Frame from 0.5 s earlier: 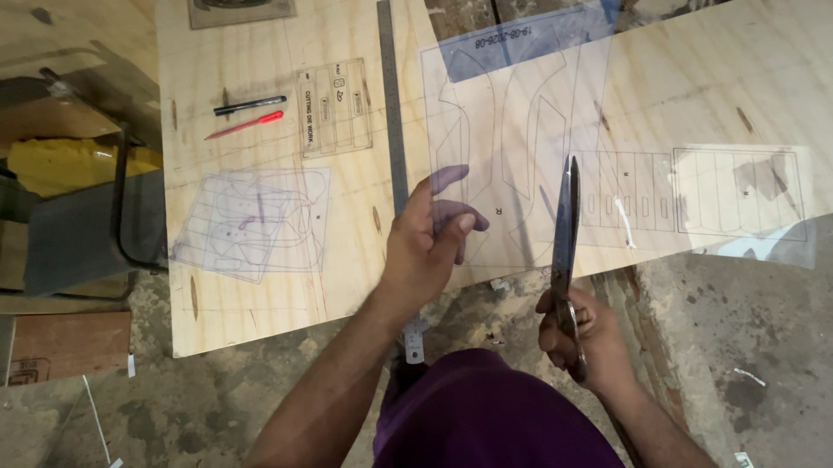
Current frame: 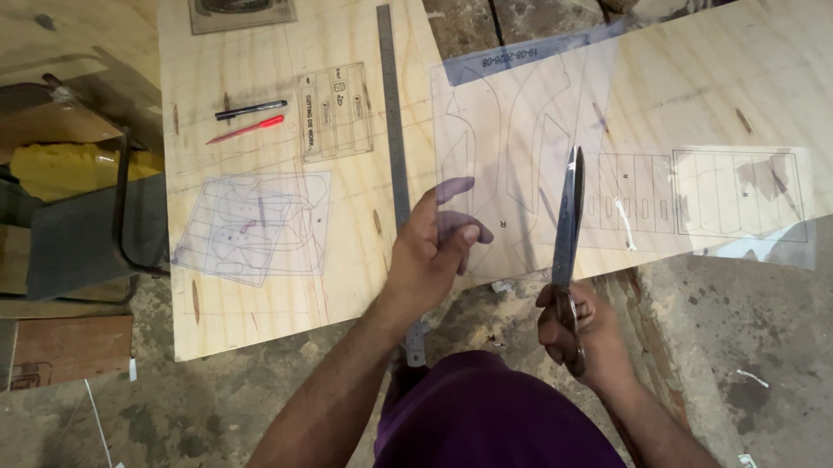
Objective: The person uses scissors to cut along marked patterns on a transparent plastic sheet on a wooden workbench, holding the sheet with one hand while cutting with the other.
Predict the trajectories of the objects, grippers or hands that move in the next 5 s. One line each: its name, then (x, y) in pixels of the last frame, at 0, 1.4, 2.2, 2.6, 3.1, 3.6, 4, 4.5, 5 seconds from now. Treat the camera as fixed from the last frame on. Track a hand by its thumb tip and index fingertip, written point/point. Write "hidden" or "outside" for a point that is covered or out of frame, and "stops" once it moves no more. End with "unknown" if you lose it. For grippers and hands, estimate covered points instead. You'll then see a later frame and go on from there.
large metal scissors: (565, 265) (572, 253) (558, 249) (570, 258) (631, 295) (667, 321) (675, 313) (728, 266) (810, 238)
small clear plastic sheet with curved patterns: (521, 159) (523, 199) (496, 221) (429, 223) (441, 212) stops
long clear plastic sheet with rectangular patterns: (683, 204) (683, 204) (683, 204) (683, 204) (683, 204) (683, 204) (677, 234) (637, 228) (623, 238)
left hand: (473, 228)/(469, 185) (476, 272)/(479, 229) (463, 293)/(467, 250) (406, 255)/(401, 229) (452, 234)/(431, 196) (562, 276)/(557, 261) (539, 289)/(558, 274) (549, 321)/(554, 323) (531, 254)/(508, 211)
right hand: (538, 324)/(539, 308) (548, 300)/(543, 292) (539, 296)/(536, 286) (545, 309)/(547, 297) (601, 344)/(601, 327) (630, 364)/(626, 348) (634, 328)/(629, 329) (646, 274)/(665, 278) (691, 271)/(711, 274)

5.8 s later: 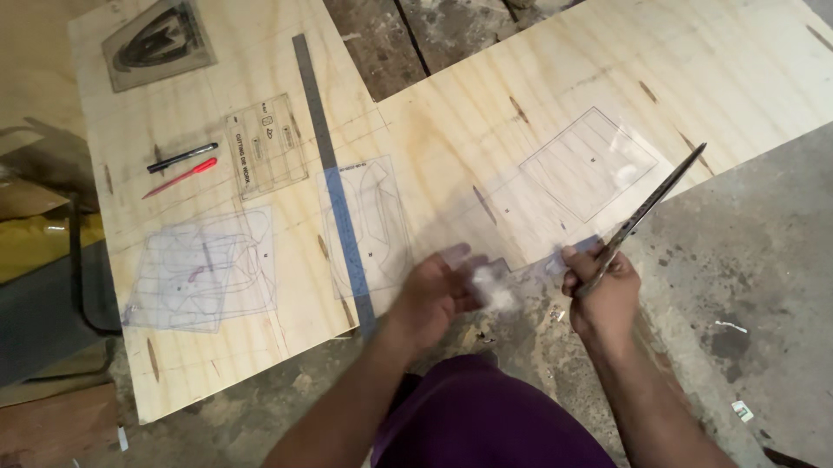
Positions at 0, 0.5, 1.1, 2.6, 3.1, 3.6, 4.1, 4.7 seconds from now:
large metal scissors: (625, 231) (583, 287) (570, 326) (562, 304) (558, 301) (560, 297) (561, 295) (553, 297)
long clear plastic sheet with rectangular patterns: (547, 208) (526, 190) (526, 149) (497, 135) (488, 130) (462, 135) (456, 135) (449, 138)
left hand: (475, 263)/(473, 249) (427, 232)/(434, 210) (397, 227)/(404, 201) (376, 229)/(380, 202) (372, 229)/(374, 202) (330, 217)/(361, 200) (325, 220)/(357, 202) (322, 226)/(347, 208)
right hand: (569, 250)/(585, 250) (558, 339)/(559, 325) (571, 388)/(562, 352) (566, 364)/(551, 329) (565, 362)/(550, 327) (566, 355)/(551, 321) (565, 353)/(552, 323) (558, 352)/(547, 322)

